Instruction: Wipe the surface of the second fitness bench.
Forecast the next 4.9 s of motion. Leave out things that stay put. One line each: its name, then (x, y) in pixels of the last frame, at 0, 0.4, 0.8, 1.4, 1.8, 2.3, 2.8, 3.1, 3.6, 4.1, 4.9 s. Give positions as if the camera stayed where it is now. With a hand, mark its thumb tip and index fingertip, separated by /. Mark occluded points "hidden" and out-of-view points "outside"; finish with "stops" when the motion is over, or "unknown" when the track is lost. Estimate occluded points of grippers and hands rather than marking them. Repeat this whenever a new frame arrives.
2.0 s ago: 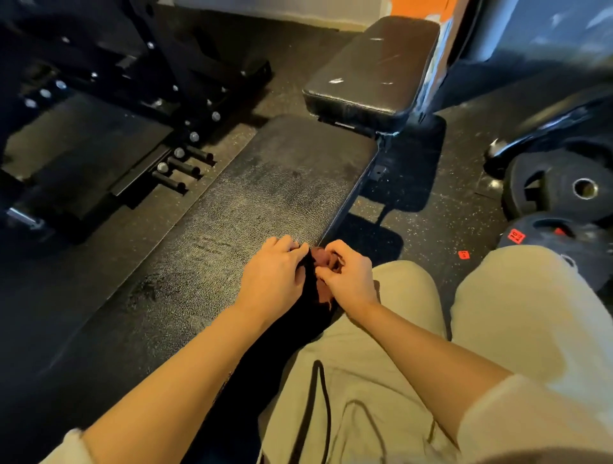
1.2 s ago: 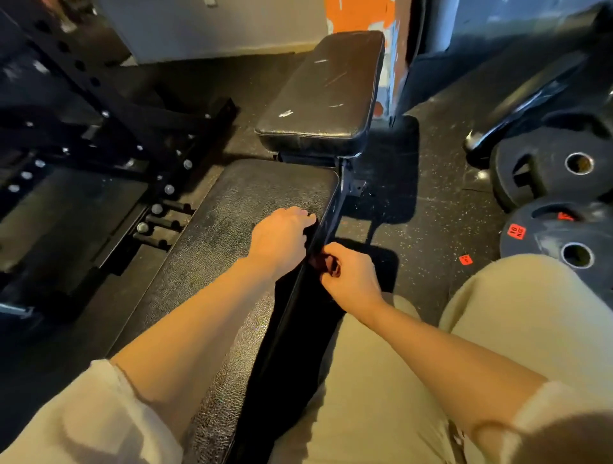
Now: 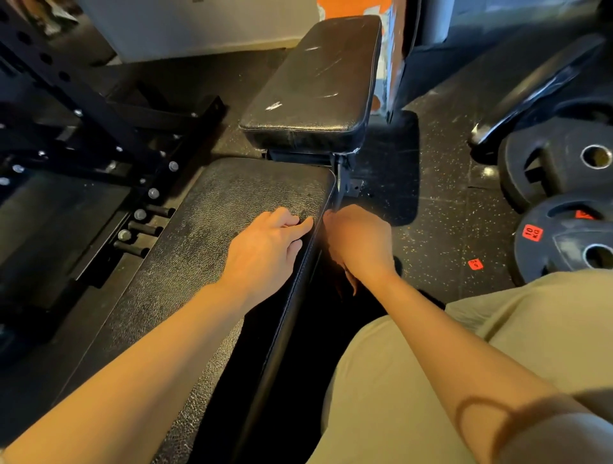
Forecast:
reddish-brown cleaning cloth: (335, 254) (348, 213) (351, 259) (340, 253) (337, 249) (343, 247) (353, 218) (344, 211) (373, 148) (373, 131) (374, 122)
left hand: (295, 241)/(310, 221) (304, 215)/(316, 190) (311, 204)/(320, 176) (312, 202)/(321, 173) (312, 202)/(322, 173) (312, 202)/(323, 173) (315, 200)/(321, 178) (315, 193)/(322, 176) (337, 144)/(343, 122) (357, 127)/(364, 97) (350, 132)/(360, 104)
right hand: (334, 236)/(336, 231) (351, 200)/(356, 189) (339, 200)/(336, 190) (337, 232)/(329, 226) (336, 227)/(328, 223) (345, 209)/(330, 201) (353, 203)/(337, 181) (348, 224)/(331, 202) (380, 135)/(380, 108) (370, 126)/(370, 115) (368, 120)/(377, 97)

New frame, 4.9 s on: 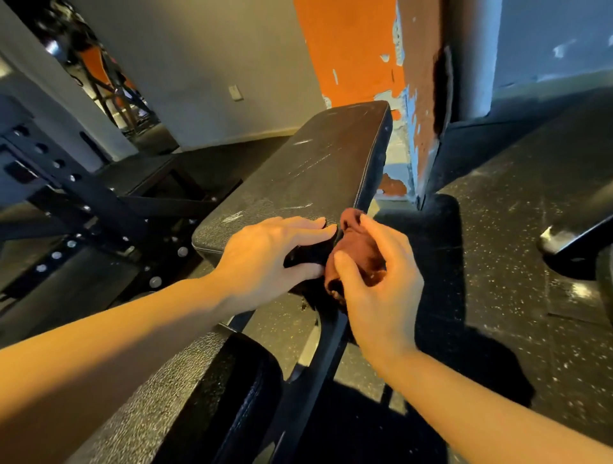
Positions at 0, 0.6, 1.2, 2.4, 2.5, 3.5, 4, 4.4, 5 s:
reddish-brown cleaning cloth: (355, 254) (353, 260) (364, 261) (384, 184) (385, 178) (387, 166) (385, 174) (385, 162) (394, 159)
left hand: (322, 264)/(337, 221) (326, 264)/(338, 222) (327, 200)/(344, 177) (359, 155)/(369, 135) (360, 151)/(368, 135) (371, 162)/(366, 132) unknown
right hand: (344, 251)/(358, 216) (349, 260)/(352, 227) (368, 235)/(376, 199) (386, 179)/(377, 154) (386, 173)/(379, 148) (387, 167)/(383, 140) (390, 176)/(381, 156) (390, 168)/(381, 150) (388, 167)/(402, 135)

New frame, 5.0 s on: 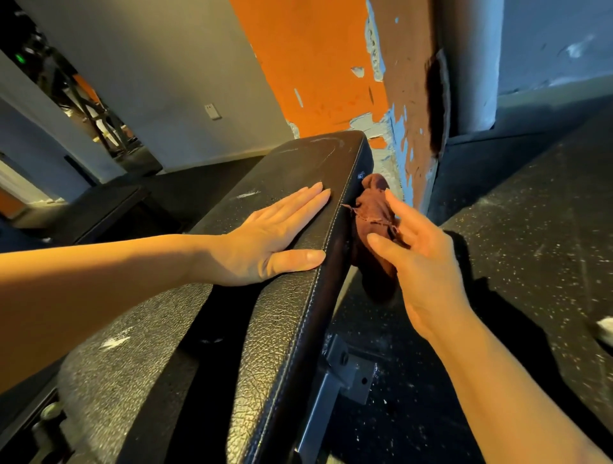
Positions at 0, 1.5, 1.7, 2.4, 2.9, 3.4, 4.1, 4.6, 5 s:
reddish-brown cleaning cloth: (374, 225) (371, 158) (380, 154) (386, 152) (371, 182) (385, 192) (382, 155) (383, 152) (394, 147)
left hand: (324, 253)/(332, 189) (341, 187)/(348, 151) (342, 186)/(348, 150) (343, 185)/(351, 148) (342, 185)/(349, 148) (344, 183)/(349, 147) (346, 184)/(349, 147) (343, 185)/(348, 148) (341, 183)/(348, 147)
right hand: (366, 239)/(384, 188) (357, 188)/(356, 161) (373, 174)/(368, 152) (377, 157)/(386, 132) (359, 188)/(362, 149) (375, 159)/(382, 137) (369, 149)/(377, 134) (367, 140)/(378, 129) (378, 137)/(402, 112)

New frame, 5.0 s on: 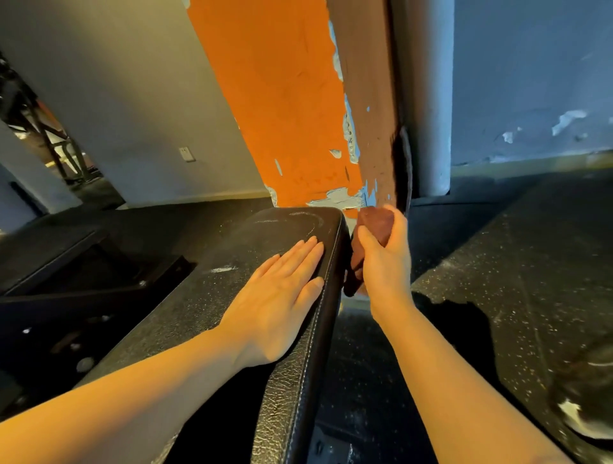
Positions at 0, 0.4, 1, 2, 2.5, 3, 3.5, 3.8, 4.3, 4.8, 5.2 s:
reddish-brown cleaning cloth: (372, 232) (297, 246) (288, 220) (254, 213) (289, 207) (281, 213) (238, 237) (244, 271) (232, 301) (236, 297) (213, 305)
left hand: (324, 277)/(329, 235) (248, 272)/(259, 248) (227, 368)/(230, 288) (188, 371)/(214, 281) (183, 370)/(213, 280) (196, 362)/(221, 279) (175, 366)/(222, 278) (180, 364)/(222, 279) (190, 360)/(224, 280) (225, 338)/(221, 280) (169, 355)/(180, 322)
right hand: (356, 223)/(379, 201) (286, 243)/(301, 189) (285, 230)/(280, 207) (249, 219)/(247, 206) (285, 219)/(293, 208) (277, 227)/(278, 219) (238, 256)/(238, 261) (242, 295)/(226, 266) (213, 346)/(226, 292) (233, 323)/(224, 277) (194, 333)/(202, 287)

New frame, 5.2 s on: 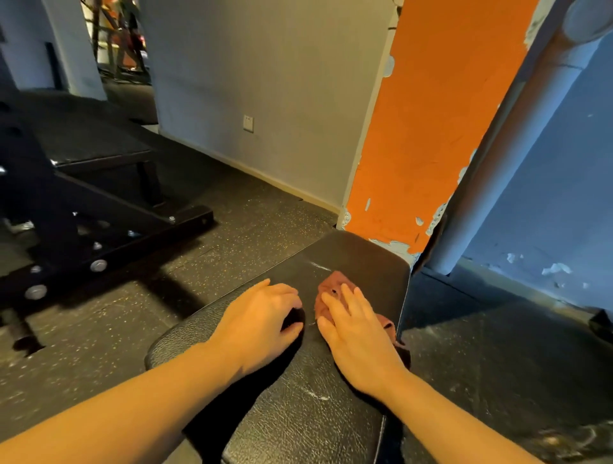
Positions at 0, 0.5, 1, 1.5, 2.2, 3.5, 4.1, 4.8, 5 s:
reddish-brown cleaning cloth: (337, 297) (297, 277) (269, 270) (268, 280) (326, 295) (289, 387) (270, 349) (237, 348) (252, 310)
left hand: (309, 317)/(309, 296) (247, 340)/(252, 286) (246, 335)/(252, 289) (245, 335)/(250, 292) (245, 327)/(245, 292) outside/(212, 392) (185, 382)/(173, 319) stops
right hand: (324, 310)/(327, 279) (279, 295)/(279, 281) (260, 278)/(252, 272) (263, 293)/(255, 280) (323, 305)/(315, 292) (263, 415)/(272, 375) (242, 371)/(259, 325) (213, 359)/(227, 325) (230, 308)/(240, 294)

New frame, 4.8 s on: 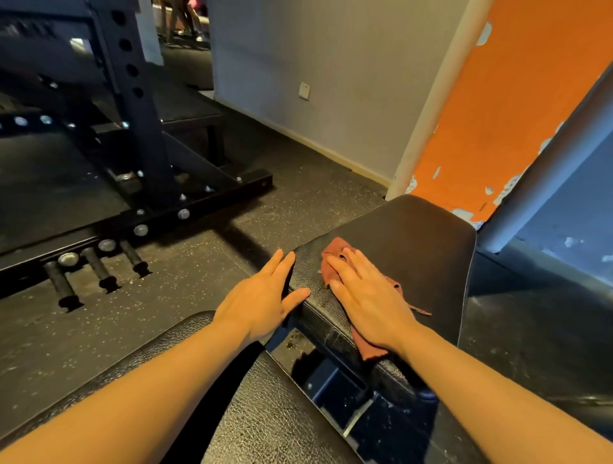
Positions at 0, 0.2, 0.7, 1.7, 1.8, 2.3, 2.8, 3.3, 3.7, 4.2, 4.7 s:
reddish-brown cleaning cloth: (343, 270) (344, 247) (344, 247) (348, 269) (323, 261) (358, 299) (343, 321) (341, 232) (353, 314) (320, 261) (419, 327)
left hand: (308, 287)/(292, 248) (309, 288)/(294, 247) (310, 288)/(288, 242) (307, 291)/(285, 244) (308, 290)/(285, 242) (307, 289)/(284, 240) (306, 294)/(292, 241) (309, 296)/(307, 257) (310, 295)/(308, 256) (311, 308)/(315, 266) (308, 310)/(320, 293)
right hand: (334, 271)/(328, 256) (333, 242)/(330, 237) (333, 246)/(327, 230) (351, 276)/(329, 254) (321, 273)/(304, 248) (363, 303)/(335, 281) (349, 305)/(322, 283) (350, 216)/(337, 188) (343, 340)/(343, 314) (321, 275)/(310, 257) (410, 346)/(400, 310)

